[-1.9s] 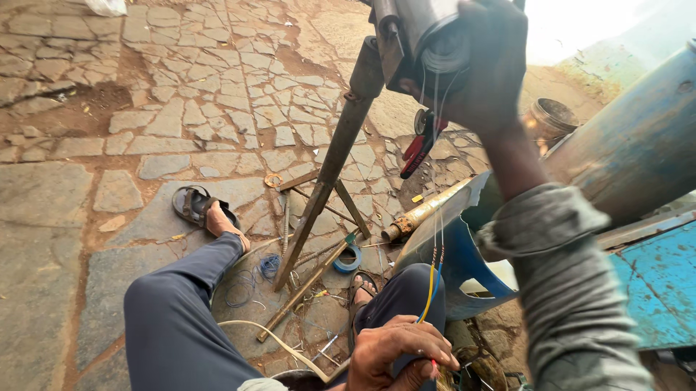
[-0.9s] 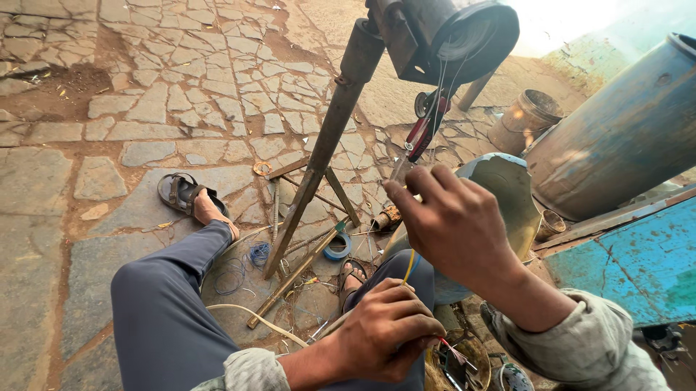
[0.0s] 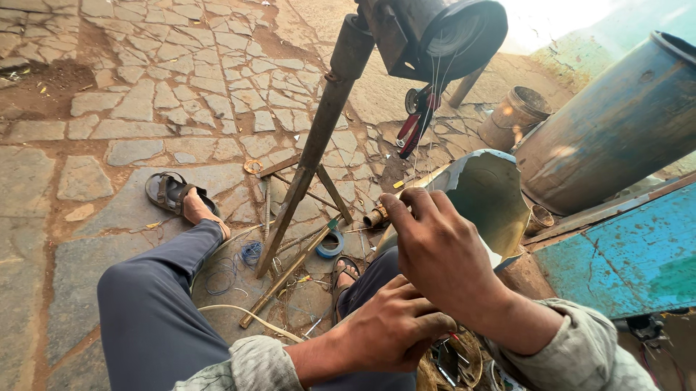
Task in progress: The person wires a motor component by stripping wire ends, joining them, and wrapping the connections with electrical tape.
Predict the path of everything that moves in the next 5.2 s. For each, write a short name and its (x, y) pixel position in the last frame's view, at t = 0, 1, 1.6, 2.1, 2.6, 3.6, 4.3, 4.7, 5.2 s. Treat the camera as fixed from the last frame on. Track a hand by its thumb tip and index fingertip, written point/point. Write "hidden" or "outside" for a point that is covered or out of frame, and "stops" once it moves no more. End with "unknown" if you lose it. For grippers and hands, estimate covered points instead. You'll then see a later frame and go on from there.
cable with red, yellow and blue wires: (400, 288) (363, 235) (385, 238) (391, 240) (393, 238) (387, 237) stops
left hand: (438, 337)/(451, 330) (382, 257)/(383, 253) (395, 249)/(399, 242) (396, 251)/(399, 249) (395, 246)/(399, 241) (390, 250)/(397, 245) stops
right hand: (405, 228)/(386, 191) (416, 268)/(420, 257) (400, 275)/(404, 262) (416, 253)/(429, 248) (408, 258)/(415, 253) (408, 255)/(411, 252) (409, 284)/(409, 266) (403, 264)/(401, 272) (404, 256)/(401, 266)

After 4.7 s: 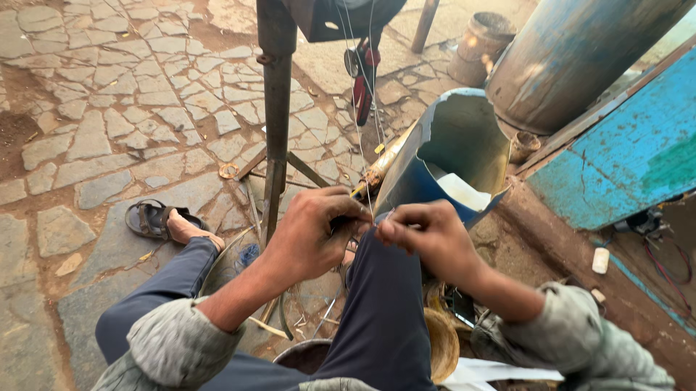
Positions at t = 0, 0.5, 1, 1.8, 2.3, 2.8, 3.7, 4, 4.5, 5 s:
cable with red, yellow and blue wires: (357, 212) (355, 212) (358, 214) (324, 214) (331, 210) (330, 208) (328, 209) (329, 211) (324, 221) (324, 208)
left hand: (360, 224)/(369, 217) (359, 223)/(364, 217) (369, 233)/(370, 221) (336, 219)/(336, 213) (331, 218)/(335, 208) (332, 211)/(332, 201) (330, 216)/(336, 205) (338, 215)/(339, 206) (334, 210)/(345, 212) (331, 218)/(330, 212)
right hand: (383, 231)/(384, 239) (380, 223)/(382, 234) (399, 226)/(392, 216) (359, 215)/(338, 208) (368, 201)/(349, 204) (358, 197)/(345, 192) (354, 211)/(356, 199) (351, 205)/(341, 202) (360, 201)/(342, 200) (407, 121)/(425, 85)

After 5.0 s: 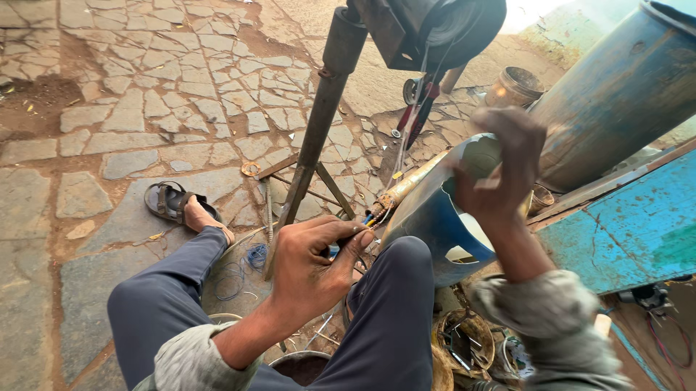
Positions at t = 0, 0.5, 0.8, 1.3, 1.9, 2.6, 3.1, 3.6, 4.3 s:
cable with red, yellow and blue wires: (363, 224) (349, 226) (357, 234) (368, 245) (371, 235) (357, 228) (312, 274) (307, 286) (322, 303)
red-handled pliers: (419, 111) (506, 84) (428, 231) (405, 259) (423, 259) (435, 259) (428, 359) hidden hidden
cylindrical motor with white leads: (440, 26) (440, 26) (440, 26) (440, 26) (440, 26) (440, 26) (440, 26) (440, 26) (399, 10)
left hand: (368, 234)/(368, 229) (350, 233)/(351, 230) (349, 236)/(358, 242) (354, 233)/(363, 250) (374, 244)/(372, 251) (361, 243)/(367, 229) (315, 295)/(309, 283) (310, 297)/(308, 286) (328, 314)/(348, 320)
right hand: (455, 160)/(478, 131) (451, 109)/(474, 94) (414, 264)/(402, 247) (428, 287)/(387, 260) (455, 289)/(420, 273) (454, 303)/(425, 268) (424, 355)/(436, 363) (419, 366)/(429, 373) (369, 74)/outside

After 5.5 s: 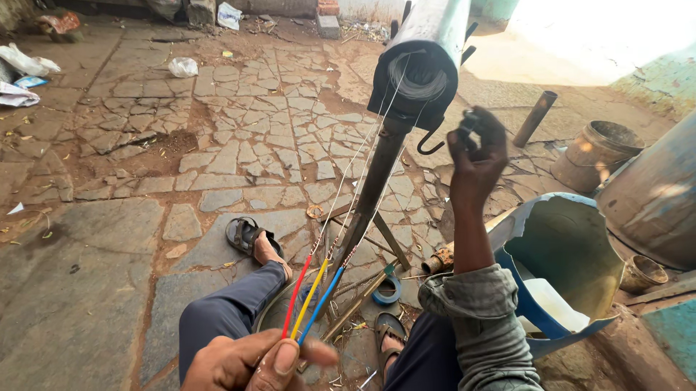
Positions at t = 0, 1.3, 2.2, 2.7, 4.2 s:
cable with red, yellow and blue wires: (294, 335) (306, 324) (308, 324) (308, 323) (304, 299)
black electrical tape roll: (470, 133) (337, 320) (329, 317) (326, 317) (365, 317)
left hand: (289, 342)/(301, 355) (326, 337)/(330, 315) (328, 336)/(334, 315) (330, 331)/(333, 311) (289, 279)/(268, 267)
right hand: (442, 139)/(463, 115) (355, 306)/(332, 303) (348, 323)/(343, 303) (347, 322)/(345, 311) (385, 333)/(347, 280)

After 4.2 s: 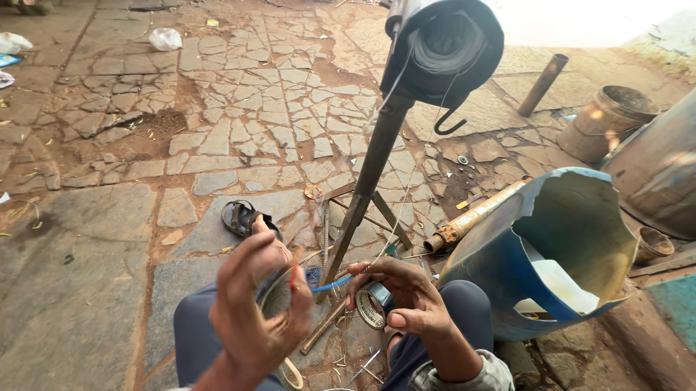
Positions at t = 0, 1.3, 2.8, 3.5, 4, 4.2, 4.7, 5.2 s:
cable with red, yellow and blue wires: (310, 288) (326, 280) (325, 272) (329, 273) (329, 268) (329, 266) (326, 270) (330, 266)
black electrical tape roll: (374, 304) (356, 291) (354, 259) (351, 256) (349, 248) (372, 292) (371, 291) (371, 236)
left hand: (294, 268)/(272, 257) (329, 289)/(337, 275) (340, 293)/(347, 288) (345, 294)/(357, 282) (343, 281)/(360, 272) (342, 283)/(359, 271) (341, 281)/(355, 271) (338, 282)/(362, 264)
right hand: (395, 320)/(354, 266) (353, 302)/(347, 274) (360, 293)/(350, 265) (356, 271)/(397, 215) (364, 273)/(372, 254) (384, 292)/(368, 257) (393, 298)/(368, 254) (368, 267)/(382, 260)

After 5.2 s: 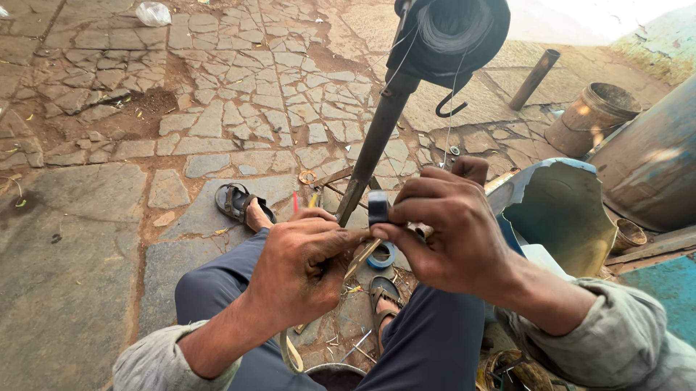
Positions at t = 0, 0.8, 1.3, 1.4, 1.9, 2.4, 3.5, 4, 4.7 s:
black electrical tape roll: (378, 209) (383, 261) (373, 205) (368, 209) (374, 232) (390, 202) (383, 256) (378, 217) (380, 243)
left hand: (345, 253)/(370, 235) (356, 249)/(366, 239) (357, 242)/(363, 235) (353, 242)/(362, 233) (355, 247)/(362, 239) (351, 245)/(373, 238) (363, 249)/(381, 238) (362, 235)/(366, 229) (357, 242)/(374, 224)
right hand: (375, 239)/(389, 232) (393, 254)/(384, 235) (378, 230)/(396, 208) (381, 229)/(385, 205) (386, 235)/(378, 208) (382, 232)/(391, 219) (395, 246)/(392, 250) (393, 235)/(375, 192) (391, 235)/(402, 225)

